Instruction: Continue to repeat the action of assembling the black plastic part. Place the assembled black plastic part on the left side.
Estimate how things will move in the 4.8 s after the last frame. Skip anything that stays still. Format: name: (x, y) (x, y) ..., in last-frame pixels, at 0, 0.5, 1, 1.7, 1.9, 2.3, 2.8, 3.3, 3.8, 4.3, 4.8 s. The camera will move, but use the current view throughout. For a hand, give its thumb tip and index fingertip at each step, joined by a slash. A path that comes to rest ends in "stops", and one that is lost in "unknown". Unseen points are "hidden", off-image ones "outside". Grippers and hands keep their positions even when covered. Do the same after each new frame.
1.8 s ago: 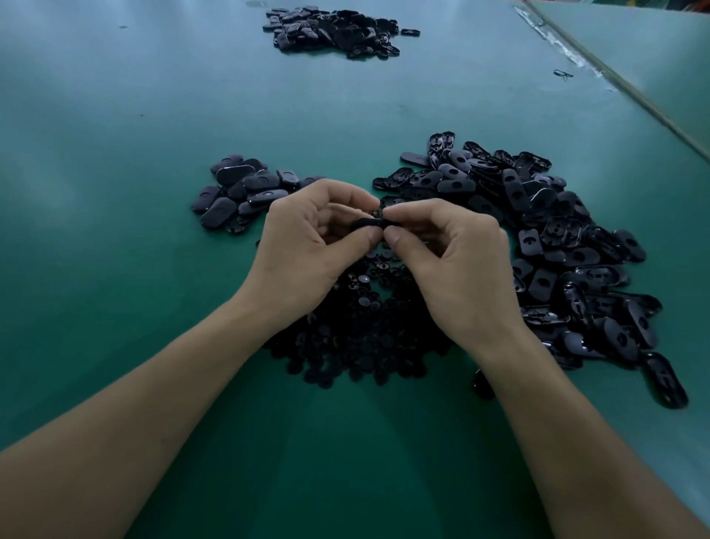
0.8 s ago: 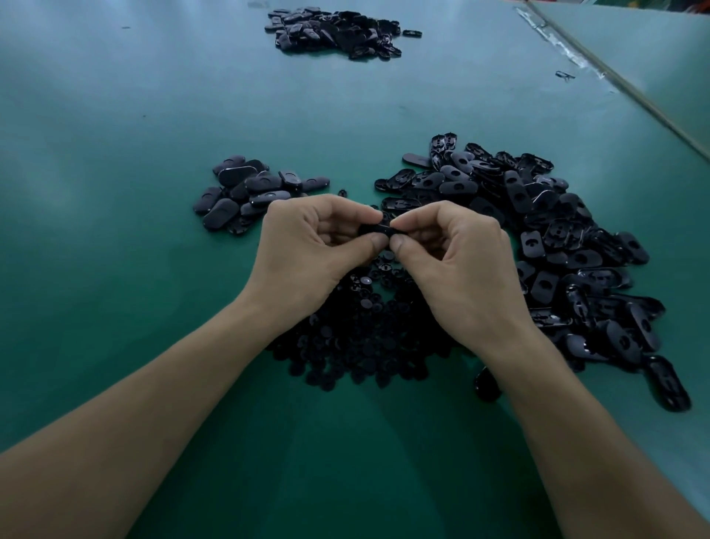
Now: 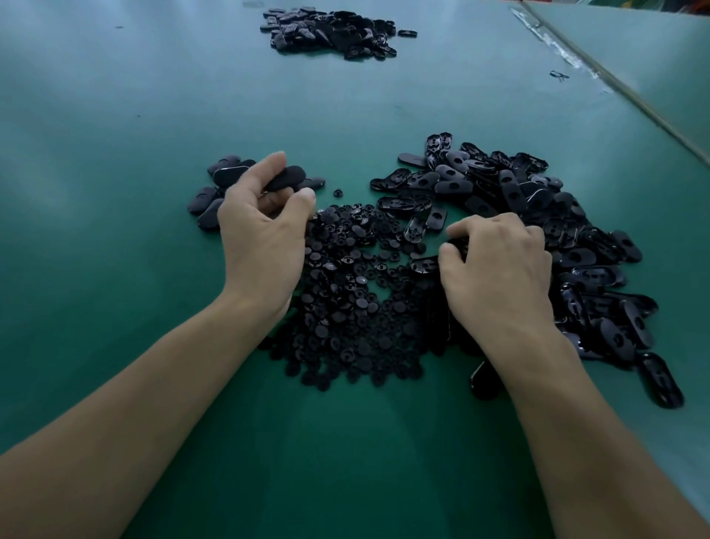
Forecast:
black oval plastic shell: hidden (465, 241) (382, 216) (347, 202) (344, 195) (348, 195) (353, 208) (357, 217) (359, 222) (343, 205) (354, 214)
small round black button: hidden hidden hidden hidden hidden hidden (392, 242) (384, 220) (365, 216) hidden hidden
left hand: (312, 188)/(288, 153) (313, 193)/(248, 155) (380, 224)/(379, 202) (346, 199)/(340, 192) (337, 190)/(331, 188) (334, 195)/(337, 181) (336, 210)/(340, 193) (346, 227)/(349, 196) (361, 238)/(374, 195) (343, 203)/(335, 166) (349, 221)/(351, 198)
right hand: (448, 240)/(450, 232) (445, 231)/(443, 220) (394, 218)/(387, 197) (375, 256)/(381, 253) (356, 285)/(366, 273) (360, 259)/(367, 263) (386, 252)/(384, 223) (382, 230)/(384, 217) (370, 224)/(360, 200) (366, 223)/(361, 207) (370, 226)/(366, 212)

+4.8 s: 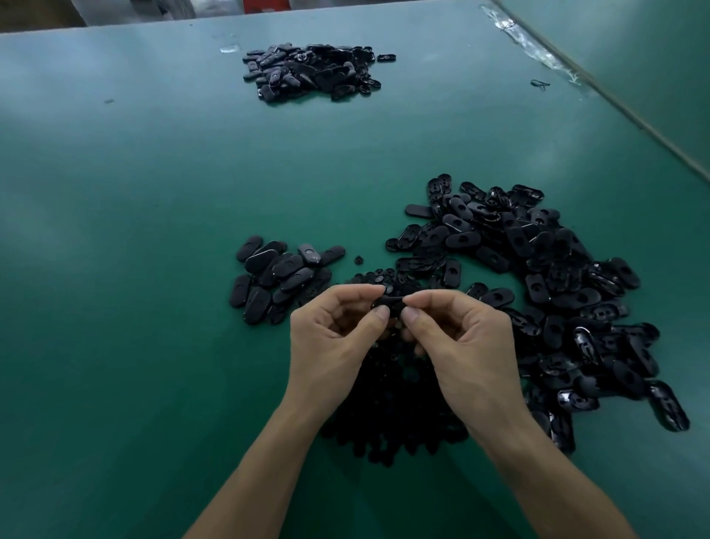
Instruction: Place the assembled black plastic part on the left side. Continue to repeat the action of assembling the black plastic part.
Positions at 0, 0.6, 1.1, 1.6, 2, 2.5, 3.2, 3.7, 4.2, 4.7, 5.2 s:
black oval plastic shell: (389, 303) (387, 309) (382, 305) (389, 307) (388, 309) (385, 314) (312, 260) (300, 267) (287, 275) stops
black oval plastic shell: hidden hidden hidden hidden hidden hidden hidden (449, 271) (414, 272) (376, 298) (376, 292)
left hand: (385, 308)/(386, 291) (391, 321)/(390, 302) (392, 313)/(391, 297) (397, 316)/(392, 294) (398, 317)/(393, 294) (395, 321)/(393, 298) (323, 280)/(306, 252) (344, 285)/(305, 242) (381, 298)/(380, 280) (370, 296)/(373, 284) (356, 290)/(367, 276)
right hand: (405, 311)/(402, 304) (395, 311)/(397, 309) (401, 315)/(389, 297) (402, 314)/(399, 305) (402, 314)/(400, 307) (400, 318)/(395, 311) (450, 271)/(466, 261) (442, 270)/(457, 267) (422, 280)/(420, 268) (408, 309)/(411, 298) (415, 296)/(417, 302)

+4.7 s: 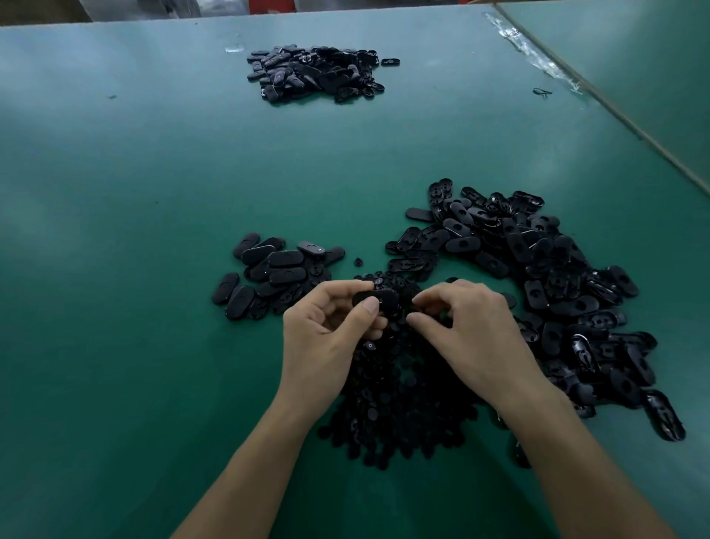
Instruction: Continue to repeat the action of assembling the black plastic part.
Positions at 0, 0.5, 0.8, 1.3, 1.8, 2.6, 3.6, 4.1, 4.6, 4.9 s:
small round black button: hidden hidden (414, 290) (392, 290) hidden hidden hidden hidden hidden hidden
left hand: (370, 299)/(373, 286) (356, 292)/(367, 278) (361, 294)/(367, 283) (389, 314)/(390, 286) (371, 296)/(358, 281) (373, 299)/(370, 286) (377, 307)/(371, 288) (385, 312)/(373, 284) stops
right hand: (408, 312)/(410, 301) (415, 299)/(417, 305) (416, 288)/(418, 290) (396, 295)/(393, 286) (400, 296)/(395, 281) (391, 300)/(389, 297) (382, 310)/(371, 296) (392, 308)/(388, 299) (391, 309)/(389, 307) (391, 313)/(387, 309)

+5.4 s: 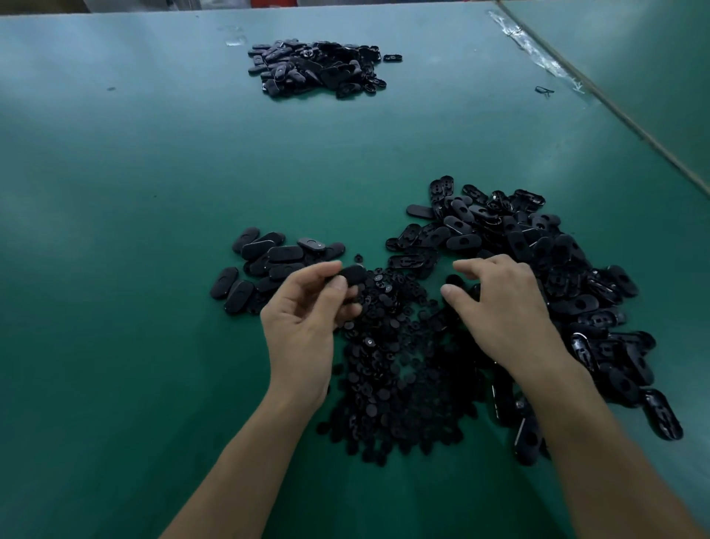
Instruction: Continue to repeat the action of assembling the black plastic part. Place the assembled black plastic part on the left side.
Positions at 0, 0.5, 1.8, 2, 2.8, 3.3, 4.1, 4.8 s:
black oval plastic shell: (458, 284) (451, 279) (378, 282) (368, 285) (360, 275) (370, 284) (373, 293) (366, 294)
small round black button: hidden hidden hidden hidden hidden (405, 282) (381, 291) hidden
left hand: (339, 281)/(342, 266) (332, 284)/(268, 249) (374, 294)/(368, 272) (377, 297)/(373, 284) (355, 286)/(355, 268) (360, 290)/(363, 267) (374, 300)/(377, 282) (374, 300)/(373, 284)
right hand: (446, 284)/(456, 260) (437, 281)/(449, 276) (394, 292)/(386, 285) (385, 301)/(373, 297) (395, 298)/(397, 300) (400, 289)/(403, 273) (388, 297)/(383, 294) (384, 301)/(371, 293)

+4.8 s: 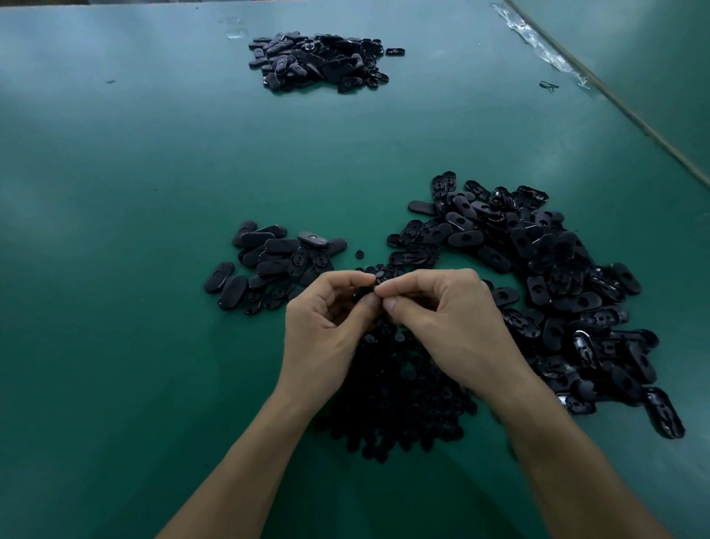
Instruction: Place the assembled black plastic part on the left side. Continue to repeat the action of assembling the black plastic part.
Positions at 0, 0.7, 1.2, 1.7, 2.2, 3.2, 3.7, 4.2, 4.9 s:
black oval plastic shell: (367, 291) (378, 292) (377, 292) (370, 292) (304, 255) (297, 266) stops
black oval plastic shell: hidden hidden hidden hidden (411, 258) (371, 285) (361, 278) (362, 277) (369, 281)
small round black button: hidden hidden hidden hidden hidden hidden hidden (386, 298) (386, 270)
left hand: (375, 296)/(374, 281) (377, 297)/(374, 277) (379, 298)/(378, 276) (370, 293)/(370, 275) (330, 278)/(287, 245) (363, 283)/(363, 276) (346, 277)/(350, 267) (348, 276)/(349, 262) (360, 287)/(359, 271)
right hand: (386, 298)/(373, 289) (389, 299)/(383, 292) (388, 297)/(386, 294) (388, 280)/(381, 279) (410, 255)/(409, 241) (383, 281)/(377, 274) (372, 310)/(371, 301) (396, 289)/(381, 288) (393, 270)/(381, 260)

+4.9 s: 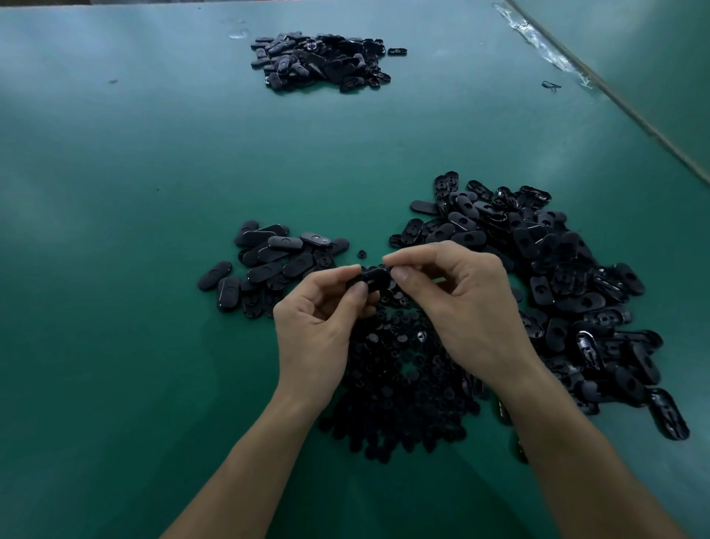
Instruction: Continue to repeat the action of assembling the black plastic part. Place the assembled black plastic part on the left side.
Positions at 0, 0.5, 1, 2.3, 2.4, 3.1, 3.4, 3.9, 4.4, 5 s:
black oval plastic shell: (371, 279) (371, 284) (371, 288) (372, 287) (372, 286) (374, 290) (374, 293) (304, 254) (297, 259) (288, 265)
black oval plastic shell: hidden hidden hidden hidden hidden hidden hidden hidden (439, 262) (372, 281)
left hand: (362, 286)/(361, 269) (370, 293)/(372, 276) (375, 300)/(375, 280) (371, 290)/(370, 276) (371, 290)/(369, 274) (379, 295)/(373, 271) (378, 298)/(373, 275) (331, 277)/(289, 245) (340, 279)/(270, 235) (371, 285)/(369, 268)
right hand: (395, 268)/(384, 258) (384, 287)/(374, 281) (381, 287)/(390, 289) (382, 295)/(379, 280) (382, 296)/(378, 281) (385, 295)/(383, 287) (385, 295)/(382, 288) (441, 275)/(417, 249) (431, 252)/(429, 252) (384, 291)/(371, 273)

